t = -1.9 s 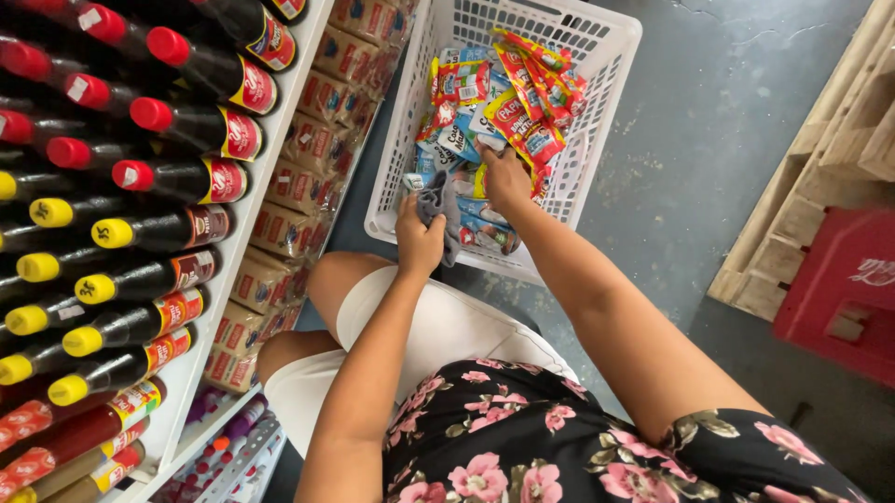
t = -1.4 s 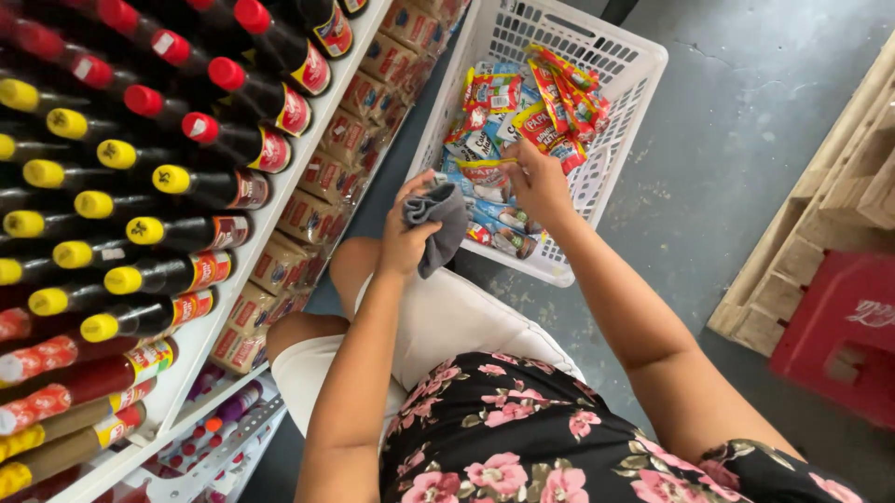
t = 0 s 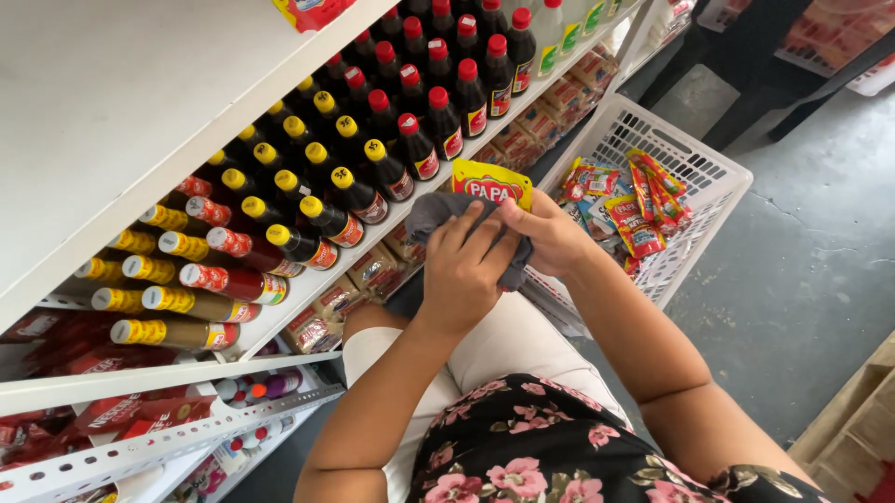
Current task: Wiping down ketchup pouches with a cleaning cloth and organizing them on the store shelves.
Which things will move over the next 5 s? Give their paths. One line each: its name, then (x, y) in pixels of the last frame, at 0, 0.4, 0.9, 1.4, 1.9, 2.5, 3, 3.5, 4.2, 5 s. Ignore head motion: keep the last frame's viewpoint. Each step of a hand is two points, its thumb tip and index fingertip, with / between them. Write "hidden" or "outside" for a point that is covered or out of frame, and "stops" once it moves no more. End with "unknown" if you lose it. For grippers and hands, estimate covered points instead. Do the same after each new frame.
gray cleaning cloth: (454, 224) (478, 274) (500, 244) (512, 265) (408, 228) (438, 267) (377, 216) (164, 146) outside outside
red and yellow banana ketchup pouch: (491, 198) (518, 196) (572, 236) (551, 221) (503, 173) (489, 183) (444, 191) (282, 106) outside outside
left hand: (504, 252)/(516, 223) (485, 280)/(492, 255) (520, 254)/(509, 217) (521, 276)/(531, 251) (457, 247)/(406, 212) (462, 248)/(435, 246) (411, 222)/(393, 188) (224, 140)/(199, 94) outside outside
right hand: (511, 200)/(479, 202) (560, 151)/(518, 157) (547, 169)/(510, 149) (567, 156)/(499, 155) (556, 105)/(502, 119) (527, 116)/(485, 132) (480, 118)/(431, 144) (326, 10)/(294, 30) (98, 15)/(106, 5) (77, 35)/(79, 4)

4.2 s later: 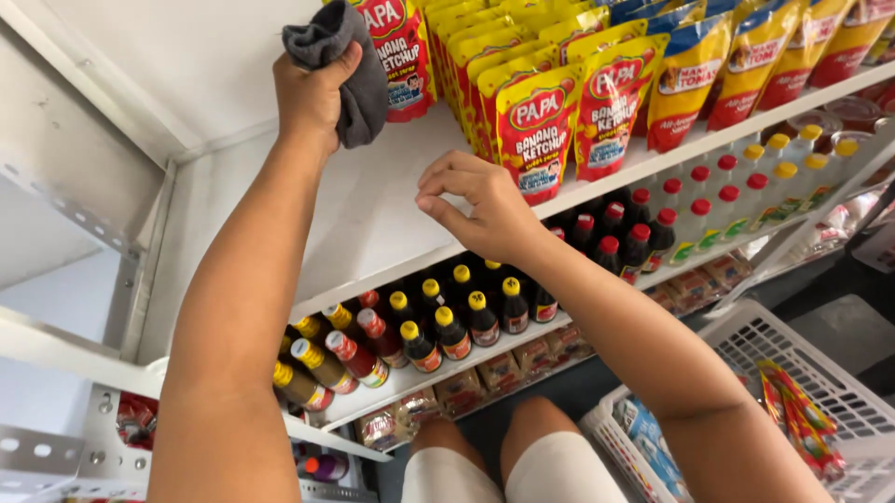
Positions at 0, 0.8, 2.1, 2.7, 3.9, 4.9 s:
gray cleaning cloth: (344, 70) (374, 78) (638, 315) (685, 422) (618, 374) (629, 372)
red and yellow banana ketchup pouch: (396, 53) (407, 67) (423, 101) stops
red and yellow banana ketchup pouch: hidden hidden hidden (754, 399) (640, 379) (636, 442)
left hand: (359, 45)/(350, 35) (385, 63)/(378, 56) (654, 330)/(649, 283) (671, 419)/(687, 402) (642, 379)/(636, 352) (645, 407)/(675, 375)
right hand: (422, 204)/(427, 198) (398, 207)/(404, 188) (617, 361)/(606, 345) (718, 421)/(746, 410) (682, 367)/(670, 350) (720, 384)/(625, 351)

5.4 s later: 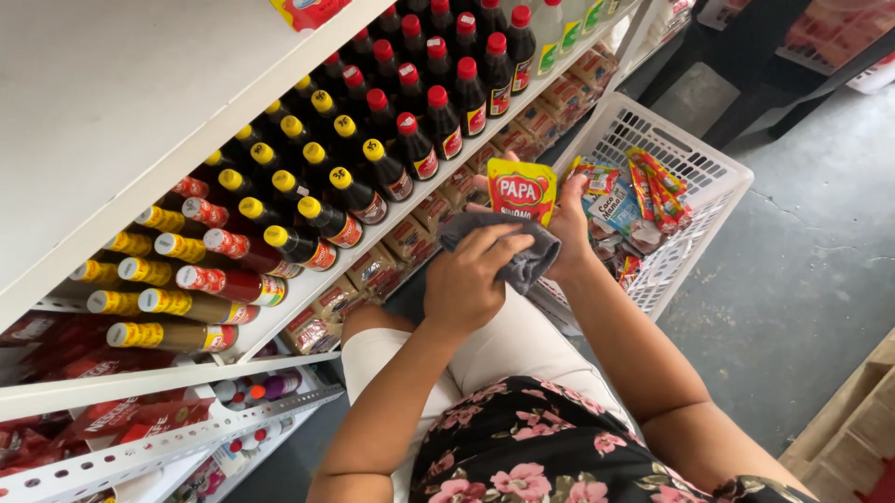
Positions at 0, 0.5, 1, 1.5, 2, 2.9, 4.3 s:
gray cleaning cloth: (506, 243) (430, 220) (485, 215) (443, 221) (414, 234) (135, 122) outside
red and yellow banana ketchup pouch: (520, 204) (508, 214) (506, 181) (496, 179) (456, 198) (323, 123) outside
left hand: (506, 264)/(529, 238) (426, 228)/(419, 193) (508, 238)/(523, 209) (467, 224)/(439, 202) (433, 234)/(404, 211) (168, 82)/(174, 84) outside
right hand: (589, 172)/(504, 154) (510, 192)/(501, 191) (542, 172)/(493, 175) (512, 169)/(485, 136) (476, 218)/(451, 150) (299, 61)/(271, 80) (85, 19)/outside

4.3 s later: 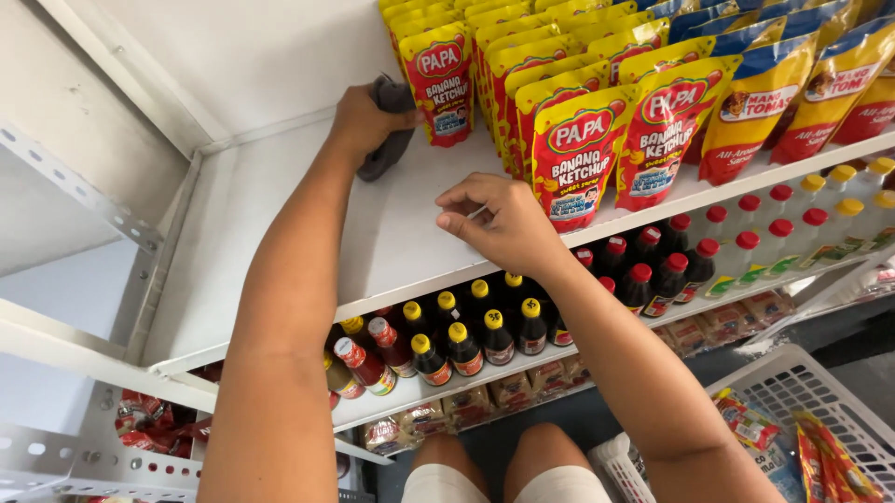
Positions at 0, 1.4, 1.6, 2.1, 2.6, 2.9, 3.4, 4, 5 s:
gray cleaning cloth: (387, 123) (774, 420) (757, 445) (711, 458) (690, 423) (711, 387) (733, 436) (728, 473) (676, 405)
red and yellow banana ketchup pouch: hidden outside outside (872, 434) (834, 418) (875, 447) outside outside outside
left hand: (425, 118)/(408, 104) (800, 439)/(782, 405) (754, 455)/(757, 431) (715, 468)/(716, 450) (700, 404)/(697, 399) (732, 381)/(726, 368) (715, 432)/(750, 425) outside/(771, 485) (668, 399)/(691, 389)
right hand: (441, 219)/(441, 204) outside/(716, 480) outside/(763, 487) (812, 460)/(818, 456) (803, 450)/(803, 454) (811, 487)/(817, 480) (731, 436)/(721, 438) outside/(737, 462) (701, 407)/(691, 405)

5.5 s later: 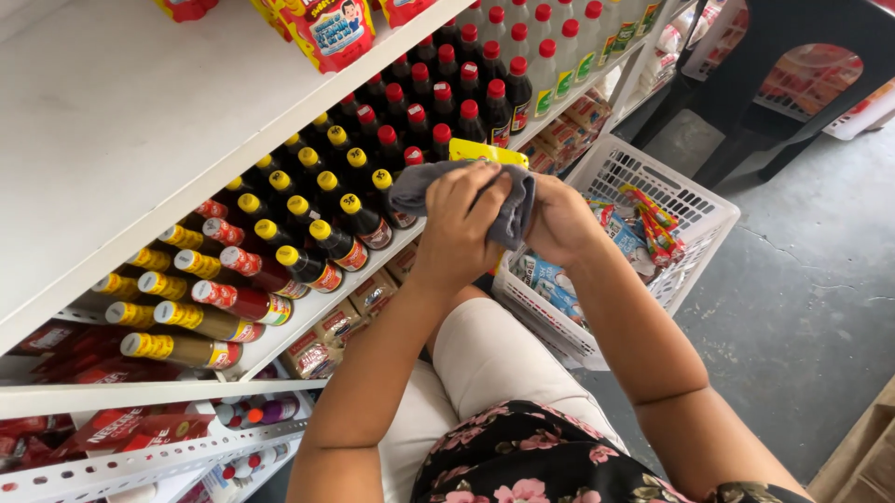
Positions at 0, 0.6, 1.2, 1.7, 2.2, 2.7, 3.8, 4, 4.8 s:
gray cleaning cloth: (473, 196) (444, 238) (492, 235) (417, 204) (337, 210) (153, 191) outside (50, 6) outside
red and yellow banana ketchup pouch: (489, 170) (554, 219) (541, 197) (474, 187) (415, 191) (299, 182) outside outside outside
left hand: (512, 216)/(509, 176) (467, 236)/(452, 205) (517, 260)/(525, 233) (467, 213)/(430, 199) (378, 195)/(367, 182) (216, 172)/(186, 157) outside outside outside
right hand: (521, 176)/(497, 179) (567, 161)/(564, 194) (551, 150)/(519, 160) (502, 124)/(476, 148) (448, 120)/(417, 137) (305, 122)/(303, 148) (169, 88)/(148, 38) (169, 94)/(155, 49) (346, 175)/(340, 163)

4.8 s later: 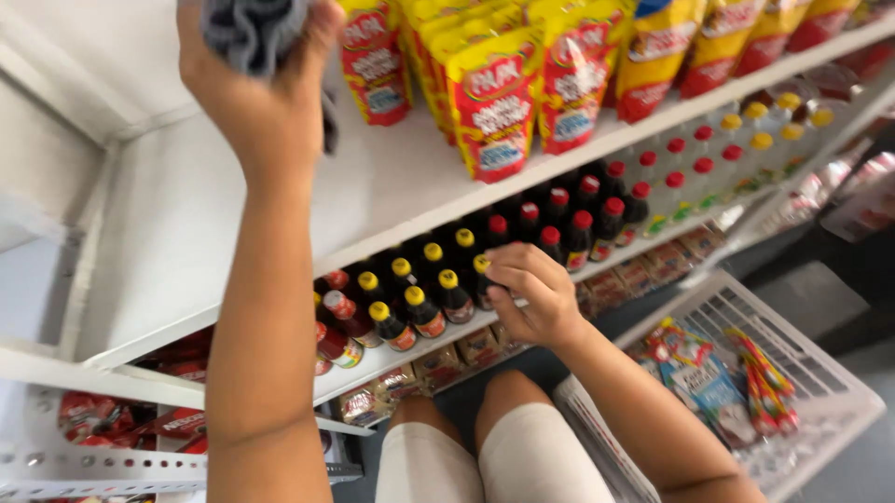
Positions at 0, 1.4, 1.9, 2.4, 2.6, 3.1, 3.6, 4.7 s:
gray cleaning cloth: (263, 35) (636, 384) (608, 353) (588, 367) (579, 347) (627, 340) (621, 369) (534, 339)
red and yellow banana ketchup pouch: (764, 386) (775, 356) (666, 344) (634, 379) (634, 376) (632, 418) (646, 325) (614, 362)
left hand: outside (641, 393)/(639, 369) (609, 345)/(614, 324) (597, 369)/(602, 344) (583, 338)/(579, 314) (649, 378)/(660, 325) (635, 395)/(639, 345) (545, 332)/(529, 312)
right hand: (491, 280)/(492, 271) (760, 376)/(767, 371) (685, 387)/(690, 371) (648, 373)/(627, 330) (667, 360)/(640, 319) (655, 355)/(625, 334) (737, 378)/(632, 299) (652, 325)/(606, 325)

